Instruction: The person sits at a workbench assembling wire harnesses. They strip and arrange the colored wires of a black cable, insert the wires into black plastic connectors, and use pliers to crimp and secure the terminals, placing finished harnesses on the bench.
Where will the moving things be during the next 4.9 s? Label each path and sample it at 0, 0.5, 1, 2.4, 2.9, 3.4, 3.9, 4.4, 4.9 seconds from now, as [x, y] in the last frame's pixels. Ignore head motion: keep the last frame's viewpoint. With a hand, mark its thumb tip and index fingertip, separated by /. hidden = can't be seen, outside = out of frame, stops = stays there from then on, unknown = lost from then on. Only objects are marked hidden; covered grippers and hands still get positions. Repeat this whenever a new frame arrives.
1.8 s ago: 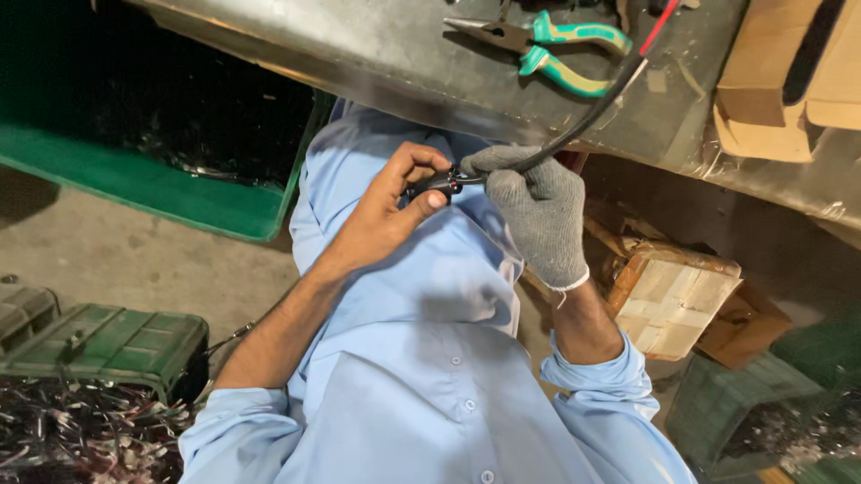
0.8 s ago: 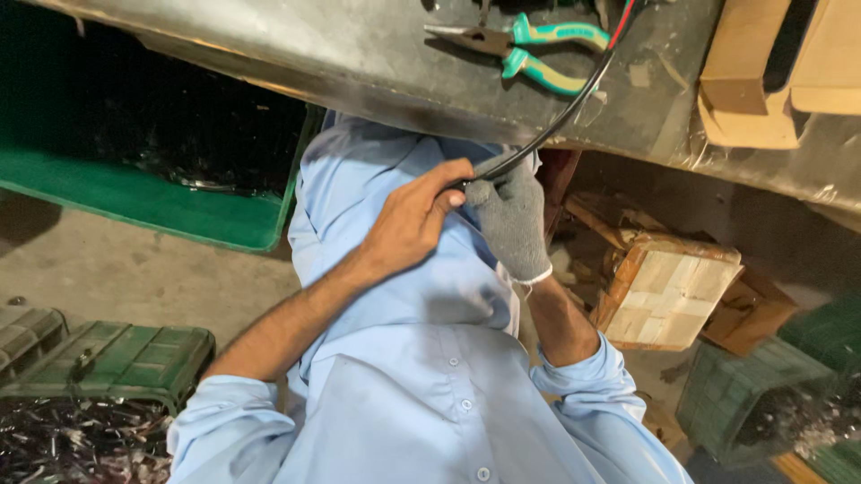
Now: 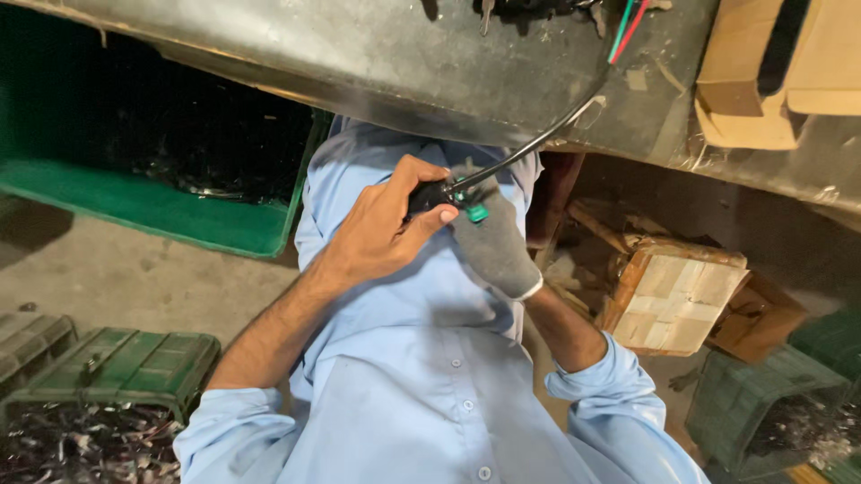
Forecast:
green and yellow needle-nose pliers: [471, 206] [481, 194] [469, 206] [505, 116] [507, 81] [524, 78] stops
black cable harness with switch: [545, 136] [543, 133] [530, 114] [163, 115] hidden hidden hidden hidden hidden
black cable harness with switch: hidden hidden hidden hidden hidden [660, 56] [470, 201] [401, 136] [570, 154]
left hand: [449, 213]/[438, 176] [446, 205]/[437, 178] [442, 184]/[429, 151] [323, 148]/[254, 113] unknown
right hand: [445, 205]/[454, 182] [460, 192]/[465, 168] [444, 209]/[458, 190] [470, 137]/[499, 92] [475, 96]/[510, 47] [592, 115]/[632, 75] [466, 211]/[462, 195] [460, 190]/[465, 163] [477, 192]/[473, 169]

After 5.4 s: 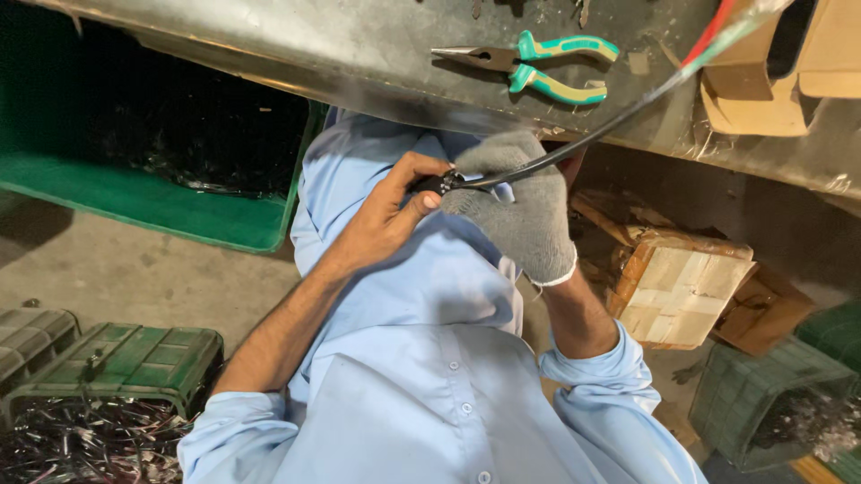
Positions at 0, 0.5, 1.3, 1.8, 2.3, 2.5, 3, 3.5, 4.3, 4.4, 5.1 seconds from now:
green and yellow needle-nose pliers: [519, 63] [519, 63] [519, 63] [518, 143] [453, 184] [460, 182] [458, 196] [454, 189] [456, 182] [451, 189] [511, 66]
black cable harness with switch: [579, 144] [578, 142] [560, 116] [526, 91] [537, 104] [529, 103] [501, 86] [512, 103] [526, 91] [534, 89] hidden
left hand: [445, 195]/[448, 172] [455, 196]/[454, 168] [452, 199]/[455, 166] [431, 180]/[408, 124] [432, 198]/[421, 164] [422, 186]/[419, 166] [427, 184]/[401, 144] [415, 162]/[412, 132] [429, 171]/[413, 140] [429, 171]/[408, 136] [255, 83]/[176, 37]
right hand: [448, 205]/[459, 170] [446, 199]/[466, 179] [460, 180]/[466, 174] [489, 136]/[527, 106] [433, 189]/[434, 157] [440, 185]/[431, 159] [435, 209]/[452, 183] [430, 199]/[448, 172] [431, 193]/[441, 161] [424, 199]/[445, 176] [471, 84]/[506, 24]

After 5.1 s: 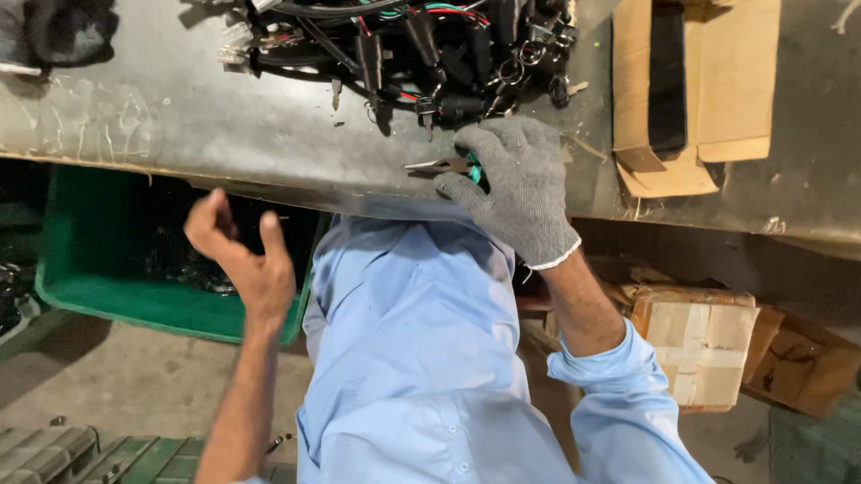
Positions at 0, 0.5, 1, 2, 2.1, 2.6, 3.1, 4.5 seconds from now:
green and yellow needle-nose pliers: [472, 167] [467, 164] [478, 160] [478, 160] [478, 160] [478, 160] [478, 160] [449, 273]
black cable harness with switch: hidden hidden [582, 151] [373, 238] [456, 209] [552, 218] [527, 209] [513, 210]
right hand: [444, 182]/[462, 139] [435, 171]/[460, 135] [530, 187]/[574, 139] [450, 252]/[444, 247] [457, 241]/[451, 248] [457, 264]/[452, 245] [450, 274]/[459, 257] [435, 283]/[440, 252]

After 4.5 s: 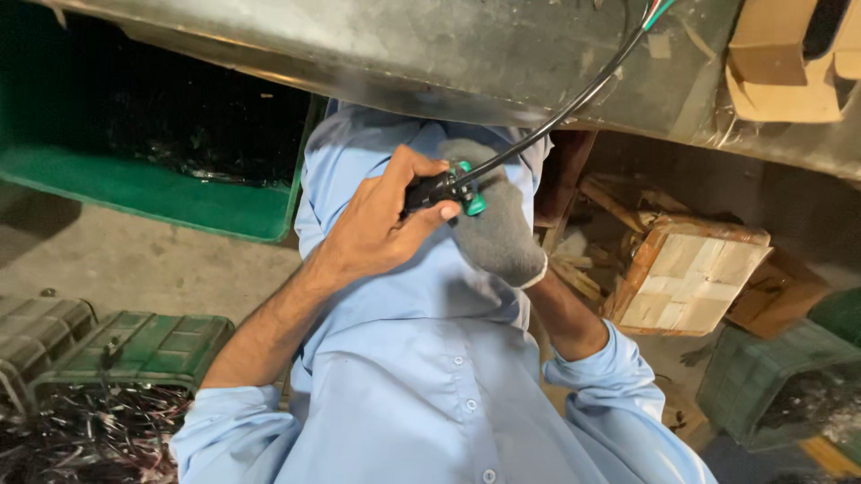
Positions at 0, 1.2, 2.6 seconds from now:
black cable harness with switch: [558, 118] [517, 91] [544, 90]
left hand: [452, 208]/[436, 169] [440, 187]/[414, 151] [453, 185]/[436, 137]
right hand: [446, 197]/[456, 160] [447, 207]/[465, 185] [456, 202]/[477, 176]

